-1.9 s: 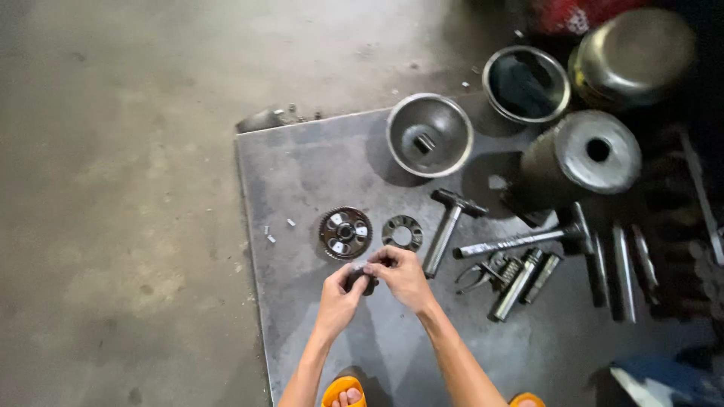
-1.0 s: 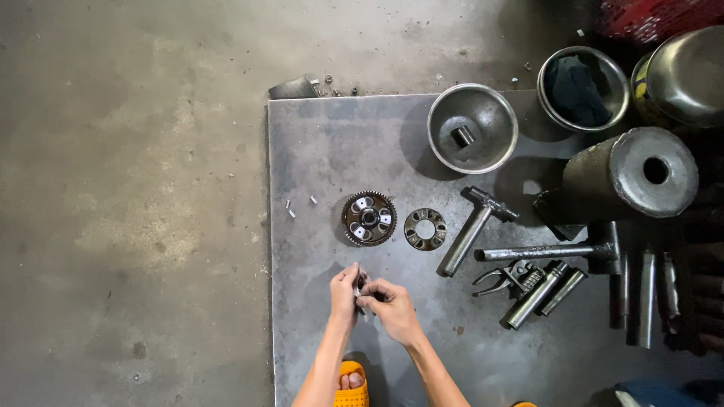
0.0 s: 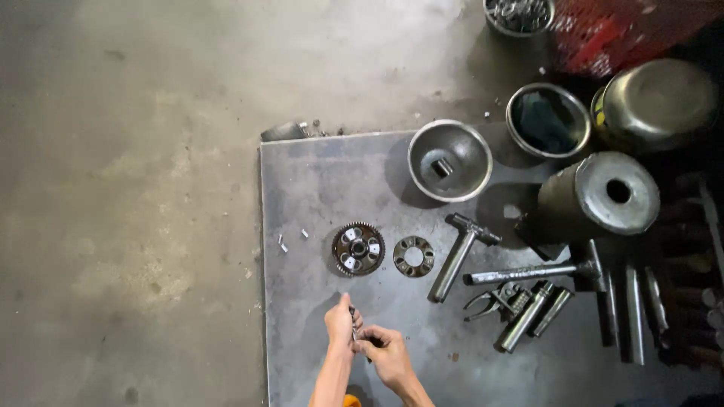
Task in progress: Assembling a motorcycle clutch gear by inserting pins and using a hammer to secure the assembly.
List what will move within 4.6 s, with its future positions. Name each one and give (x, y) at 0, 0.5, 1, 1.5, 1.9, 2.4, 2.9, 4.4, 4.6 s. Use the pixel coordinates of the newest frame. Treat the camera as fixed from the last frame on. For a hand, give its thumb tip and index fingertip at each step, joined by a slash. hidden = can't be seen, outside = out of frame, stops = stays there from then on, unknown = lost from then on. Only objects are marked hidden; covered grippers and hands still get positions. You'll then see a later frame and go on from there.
small clear plastic bag: (356, 329) (363, 329) (376, 297) (364, 310) (367, 293) (370, 292) (340, 285) (611, 36) hidden
bunch of black rubber dampers: (364, 337) (373, 320) (382, 301) (364, 322) (364, 304) (374, 304) (380, 290) stops
left hand: (343, 297)/(349, 311) (348, 279)/(351, 291) (368, 329)/(373, 290) (359, 297)/(350, 276) (360, 311)/(360, 289) (358, 301)/(361, 290) (317, 293)/(321, 285) unknown
right hand: (357, 346)/(355, 346) (385, 319)/(380, 304) (392, 283)/(379, 279) (373, 287)/(359, 309) (385, 283)/(368, 295) (393, 275)/(364, 280) (378, 301)/(377, 286) (623, 38)/(620, 33) (497, 190)/(498, 188)

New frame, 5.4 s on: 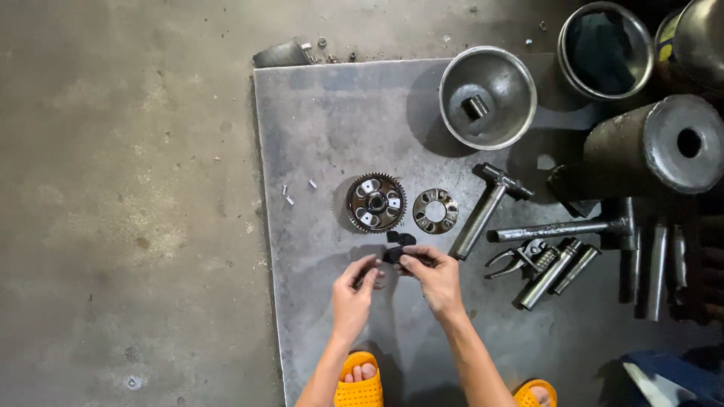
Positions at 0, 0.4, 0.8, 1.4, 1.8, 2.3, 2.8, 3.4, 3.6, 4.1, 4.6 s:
black rubber damper: (393, 256) (341, 250) (338, 208) (366, 235) (363, 234) (356, 212) (356, 210) (353, 212) (354, 214) (341, 212) hidden
left hand: (375, 274)/(376, 259) (341, 250)/(345, 242) (338, 211)/(340, 205) (361, 239)/(356, 234) (366, 241)/(357, 229) (361, 218)/(352, 210) (359, 216)/(353, 206) (359, 216)/(359, 210) (361, 219)/(361, 211) (352, 208)/(340, 205) (345, 191)/(340, 178)
right hand: (407, 261)/(405, 251) (396, 233)/(396, 210) (397, 228)/(404, 191) (375, 237)/(373, 229) (372, 234)/(371, 231) (379, 231)/(385, 171) (375, 232)/(383, 173) (379, 230)/(379, 172) (379, 230)/(378, 173) (376, 227)/(377, 170) (399, 214)/(402, 177)

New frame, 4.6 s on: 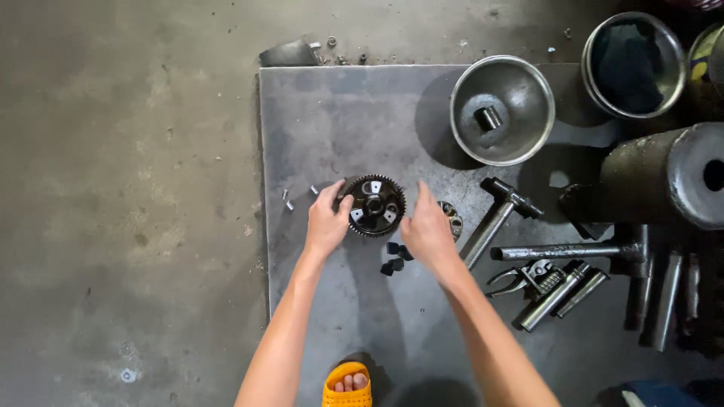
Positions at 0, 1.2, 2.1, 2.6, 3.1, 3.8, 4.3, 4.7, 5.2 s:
toothed clutch gear: (373, 206) (361, 226) (359, 221) (367, 224) (367, 224) (365, 220) (373, 220) stops
black rubber damper: hidden hidden (425, 251) (403, 260) (394, 255) (401, 218) (403, 209) (341, 240) (354, 225)
left hand: (350, 199)/(346, 184) (366, 252)/(331, 202) (361, 258)/(330, 206) (393, 269)/(392, 257) (387, 263)/(385, 257) (371, 257)/(361, 194) (382, 265)/(346, 234) (353, 246)/(342, 223) (357, 232)/(358, 224)
right hand: (404, 228)/(411, 189) (374, 264)/(392, 213) (422, 261)/(419, 244) (410, 270)/(405, 249) (402, 255)/(401, 249) (390, 231)/(402, 205) (399, 215)/(394, 190) (396, 219)/(398, 195) (376, 259)/(386, 196)

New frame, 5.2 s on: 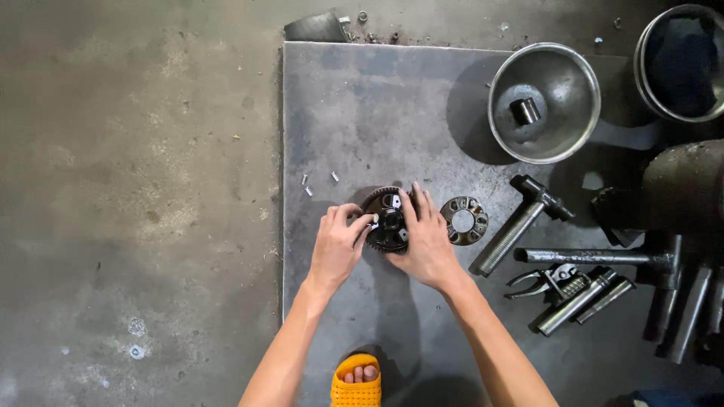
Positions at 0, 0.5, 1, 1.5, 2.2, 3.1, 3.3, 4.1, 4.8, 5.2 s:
black rubber damper: hidden hidden hidden hidden hidden hidden hidden (428, 244) (409, 255) (408, 247)
left hand: (371, 225)/(372, 217) (371, 217)/(370, 217) (368, 222)/(368, 193) (369, 218)/(365, 194) (377, 205)/(372, 187) (373, 228)/(360, 204) (377, 225)/(361, 203) (382, 255)/(390, 187) (402, 258)/(398, 250) (399, 249)/(406, 241)
right hand: (389, 254)/(403, 188) (382, 252)/(401, 191) (380, 221)/(388, 182) (379, 218)/(391, 181) (386, 204)/(393, 176) (381, 207)/(383, 184) (384, 202)/(379, 188) (432, 260)/(431, 240) (424, 263)/(425, 247) (413, 247)/(414, 241)

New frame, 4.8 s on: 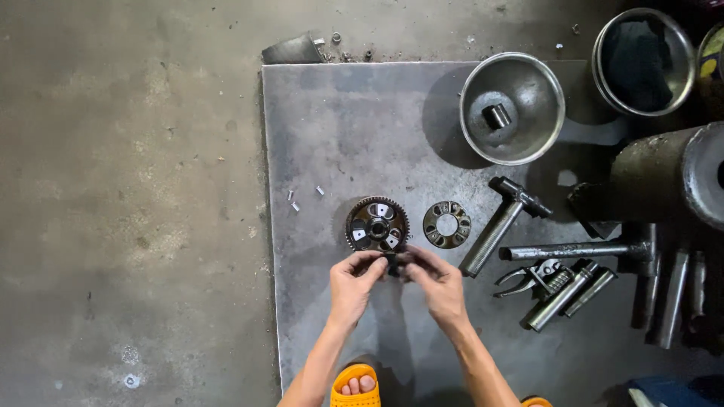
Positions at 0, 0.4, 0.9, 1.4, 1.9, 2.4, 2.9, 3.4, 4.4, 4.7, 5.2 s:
black rubber damper: (393, 260) (390, 253) (383, 207) (374, 210) (378, 211) (373, 212) (376, 208) (380, 211) (381, 224) (415, 201) (388, 204)
left hand: (386, 264)/(382, 256) (381, 256)/(387, 247) (376, 266)/(357, 204) (378, 266)/(359, 203) (375, 266)/(360, 203) (374, 266)/(358, 202) (375, 266)/(360, 201) (383, 263)/(361, 202) (375, 230)/(374, 222) (388, 253)/(357, 197) (386, 263)/(359, 201)
right hand: (409, 267)/(409, 251) (396, 252)/(397, 246) (384, 209)/(389, 210) (376, 207)/(394, 211) (382, 211)/(395, 197) (379, 214)/(394, 200) (398, 205)/(394, 188) (384, 215)/(387, 204) (394, 231)/(390, 219) (399, 206)/(404, 210) (389, 202)/(391, 212)

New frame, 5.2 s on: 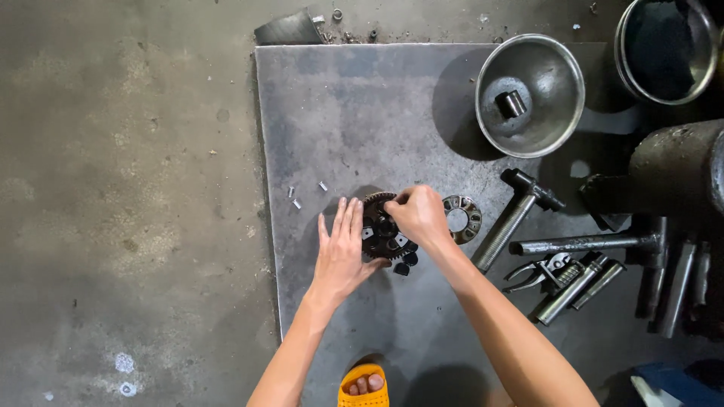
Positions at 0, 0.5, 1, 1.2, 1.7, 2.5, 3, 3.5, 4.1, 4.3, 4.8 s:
black rubber damper: hidden hidden hidden hidden hidden hidden hidden (427, 262) (412, 289) (395, 278) (341, 215)
left hand: (388, 267)/(360, 203) (383, 274)/(361, 208) (375, 265)/(361, 205) (372, 263)/(358, 207) (370, 264)/(359, 206) (371, 263)/(359, 206) (371, 268)/(384, 205) (412, 239)/(356, 205) (410, 295)/(410, 287) (389, 284)/(388, 277) (349, 217)/(349, 206)
right hand: (392, 204)/(393, 214) (384, 205)/(410, 194) (385, 216)/(405, 200) (382, 216)/(402, 197) (386, 218)/(405, 200) (388, 212)/(402, 196) (444, 232)/(444, 230) (417, 266)/(427, 263) (414, 294)/(414, 286) (408, 286)/(404, 270) (412, 235)/(407, 227)

